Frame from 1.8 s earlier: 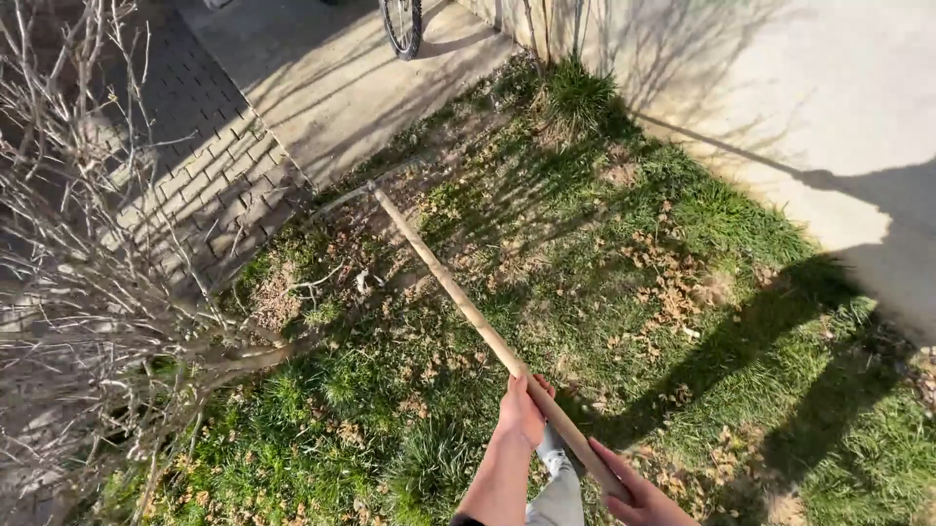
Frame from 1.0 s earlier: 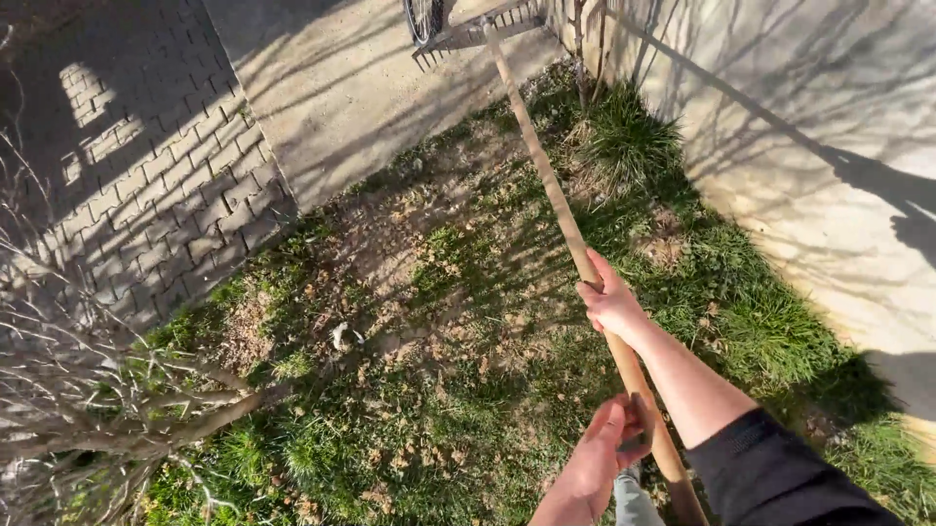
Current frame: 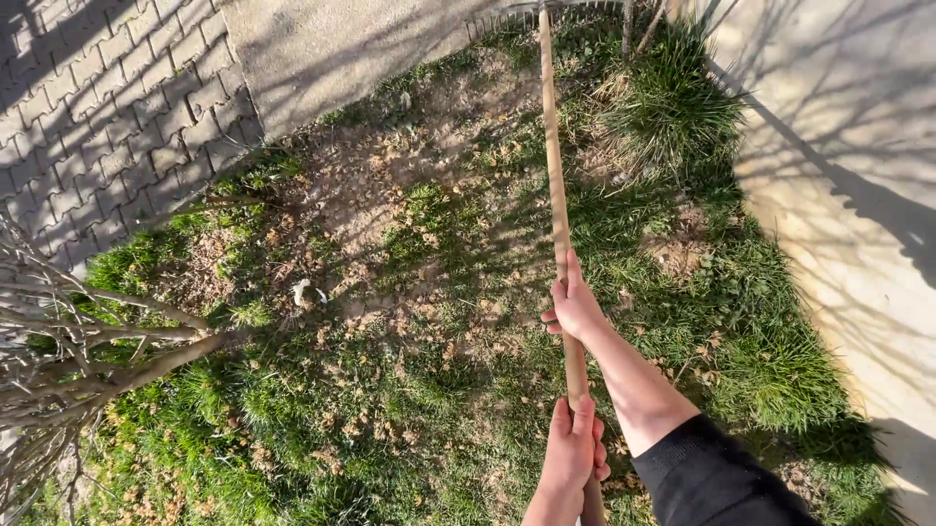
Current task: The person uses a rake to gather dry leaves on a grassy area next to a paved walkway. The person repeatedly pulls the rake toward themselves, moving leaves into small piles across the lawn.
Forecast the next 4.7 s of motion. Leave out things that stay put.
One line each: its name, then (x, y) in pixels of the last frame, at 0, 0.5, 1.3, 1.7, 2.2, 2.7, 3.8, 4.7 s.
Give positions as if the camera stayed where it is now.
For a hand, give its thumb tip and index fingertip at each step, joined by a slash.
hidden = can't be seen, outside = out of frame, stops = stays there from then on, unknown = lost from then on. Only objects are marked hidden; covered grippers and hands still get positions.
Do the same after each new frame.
wooden-handled rake: (560, 226) (533, 394) outside outside outside outside (631, 264) outside
left hand: (586, 394)/(591, 414) outside outside outside outside outside (672, 313)/(675, 308) outside
right hand: (552, 288)/(577, 248) (525, 450)/(549, 410) outside outside unknown

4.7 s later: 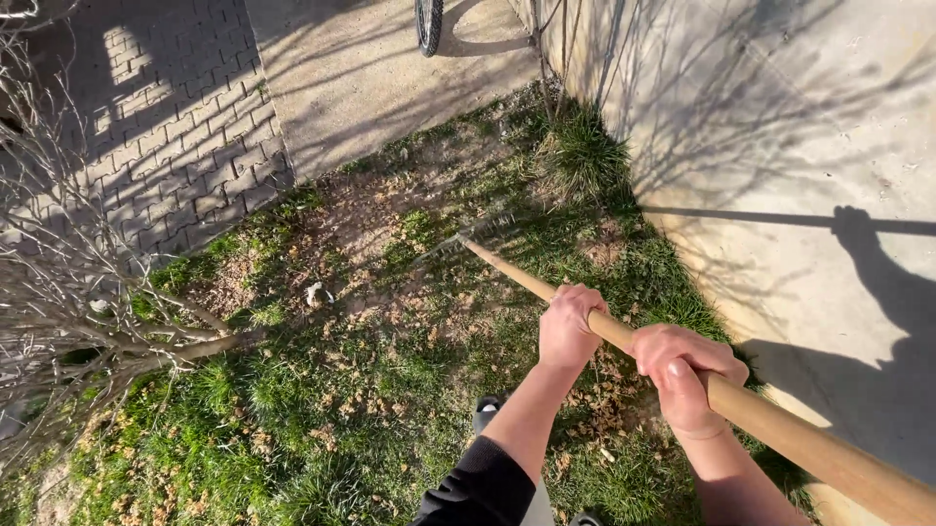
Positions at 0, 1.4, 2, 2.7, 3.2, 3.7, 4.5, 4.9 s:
wooden-handled rake: (547, 292) (477, 286) (437, 314) (364, 229) (367, 246) (357, 208) (356, 234) (353, 225)
left hand: (595, 307)/(601, 316) (500, 283)/(485, 284) (457, 294)/(457, 305) (388, 221)/(376, 223) (398, 242)/(388, 246) (385, 202)/(376, 208) (387, 235)/(380, 244) (390, 232)/(374, 229)
right hand: (667, 356)/(653, 378) (480, 298)/(479, 320) (436, 359)/(439, 376) (356, 248)/(350, 257) (346, 259)/(348, 274) (336, 217)/(330, 220) (335, 226)/(333, 243) (331, 230)/(332, 242)

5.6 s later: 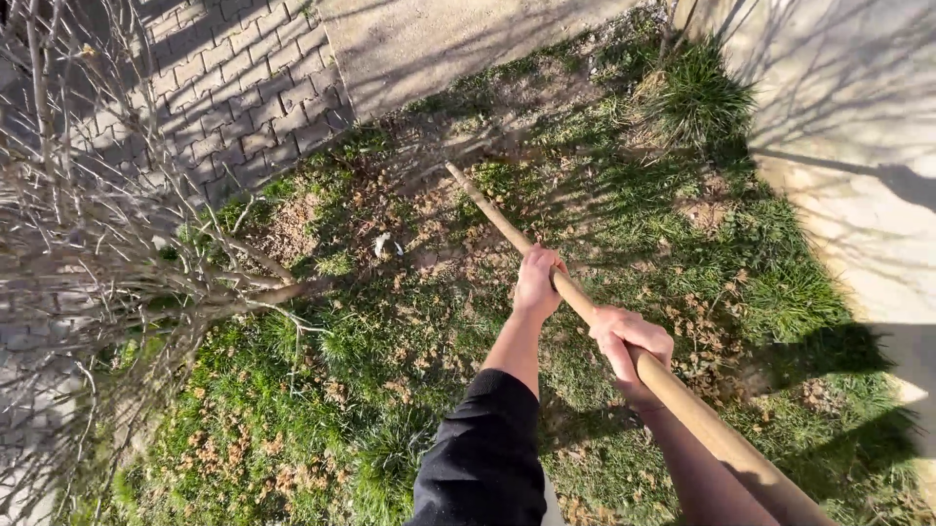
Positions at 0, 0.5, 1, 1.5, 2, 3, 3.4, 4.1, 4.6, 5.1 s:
wooden-handled rake: (570, 294) (692, 480) (573, 385) (461, 311) (498, 385) outside (357, 502) (316, 439) (361, 377) (407, 445)
left hand: (556, 279)/(560, 272) (679, 419)/(664, 427) (566, 336)/(559, 342) (468, 287)/(474, 292) (514, 356)/(500, 353) outside (388, 437)/(384, 450) (339, 398)/(344, 410) (378, 345)/(377, 353) (422, 408)/(419, 418)
right hand: (603, 331)/(599, 353) outside (627, 481)/(610, 499) (457, 346)/(459, 353) (500, 432)/(505, 446) outside outside (288, 509)/(296, 521) (345, 416)/(336, 423) (409, 495)/(394, 491)

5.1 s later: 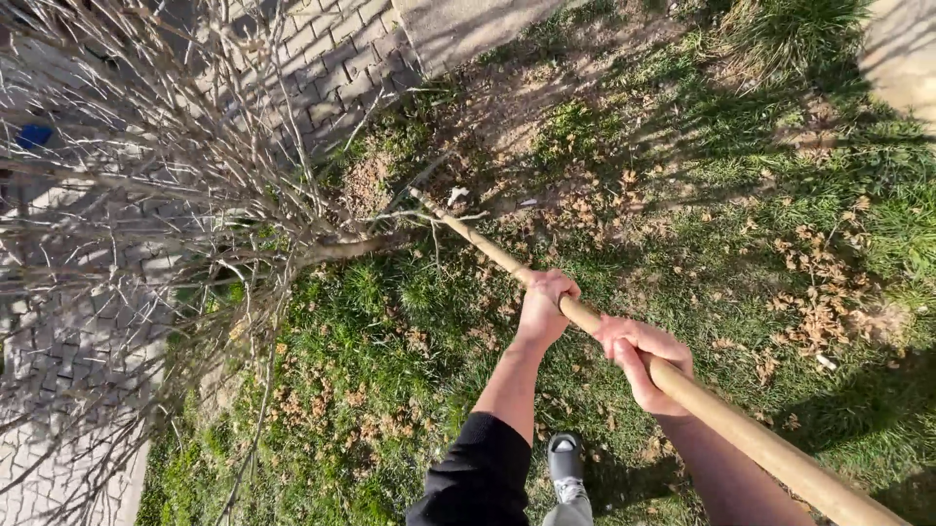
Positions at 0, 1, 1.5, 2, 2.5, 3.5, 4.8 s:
wooden-handled rake: (578, 313) (645, 414) (526, 264) (534, 250) (577, 303) (759, 491) (599, 326)
left hand: (571, 294)/(571, 302) (620, 363)/(626, 378) (532, 244)/(531, 258) (534, 235)/(536, 244) (564, 278)/(560, 283) (713, 415)/(723, 440) (603, 301)/(598, 298)
right hand: (612, 338)/(597, 331) (718, 507)/(714, 514) (540, 297)/(541, 306) (553, 270)/(553, 288) (612, 343)/(601, 350) outside (618, 387)/(611, 388)

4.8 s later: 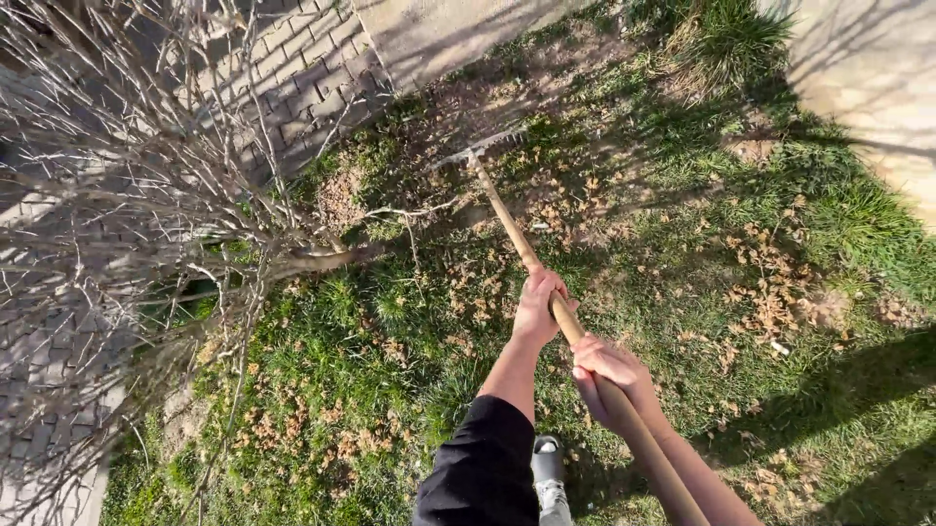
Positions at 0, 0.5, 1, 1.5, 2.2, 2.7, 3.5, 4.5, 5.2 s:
wooden-handled rake: (563, 316) (632, 492) outside (546, 442) (535, 429) outside (553, 492) (609, 478) outside
left hand: (568, 295)/(563, 292) (636, 450)/(618, 442) outside (535, 391)/(538, 397) (541, 406)/(530, 389) outside (534, 436)/(536, 446) (591, 433)/(597, 448) outside
right hand: (581, 369)/(576, 371) outside outside outside (552, 512)/(560, 522) outside outside outside outside

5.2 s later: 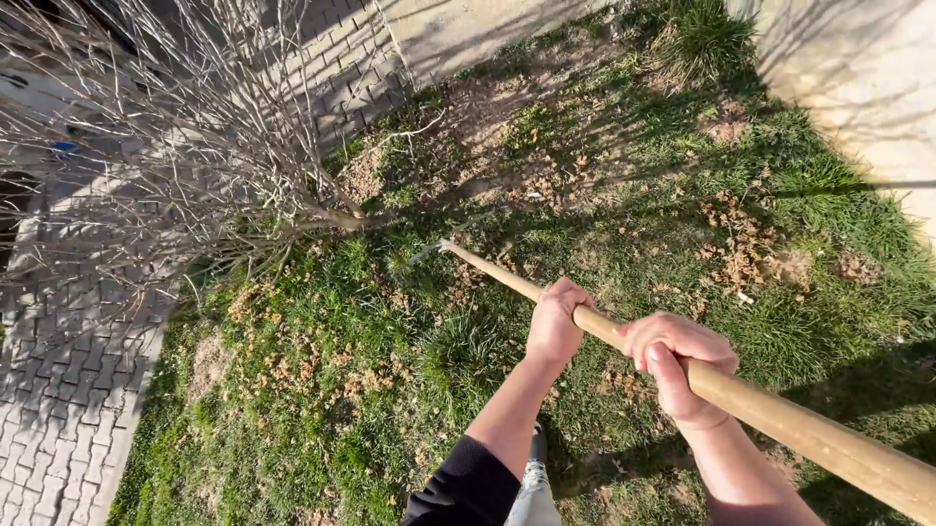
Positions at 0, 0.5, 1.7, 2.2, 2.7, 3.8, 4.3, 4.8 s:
wooden-handled rake: (597, 324) (483, 253) (737, 425) (651, 301) (606, 227) (809, 489) (770, 366) (651, 223)
left hand: (586, 305)/(589, 315) (491, 252)/(487, 251) (712, 394)/(709, 404) (649, 284)/(646, 290) (618, 238)/(620, 232) (777, 441)/(772, 450) (737, 333)/(746, 348) (655, 225)/(649, 217)
right hand: (648, 341)/(637, 369) (484, 266)/(487, 277) (850, 487)/(830, 492) (692, 333)/(685, 364) (609, 232)/(612, 252) outside (843, 438)/(837, 456) (670, 230)/(673, 251)

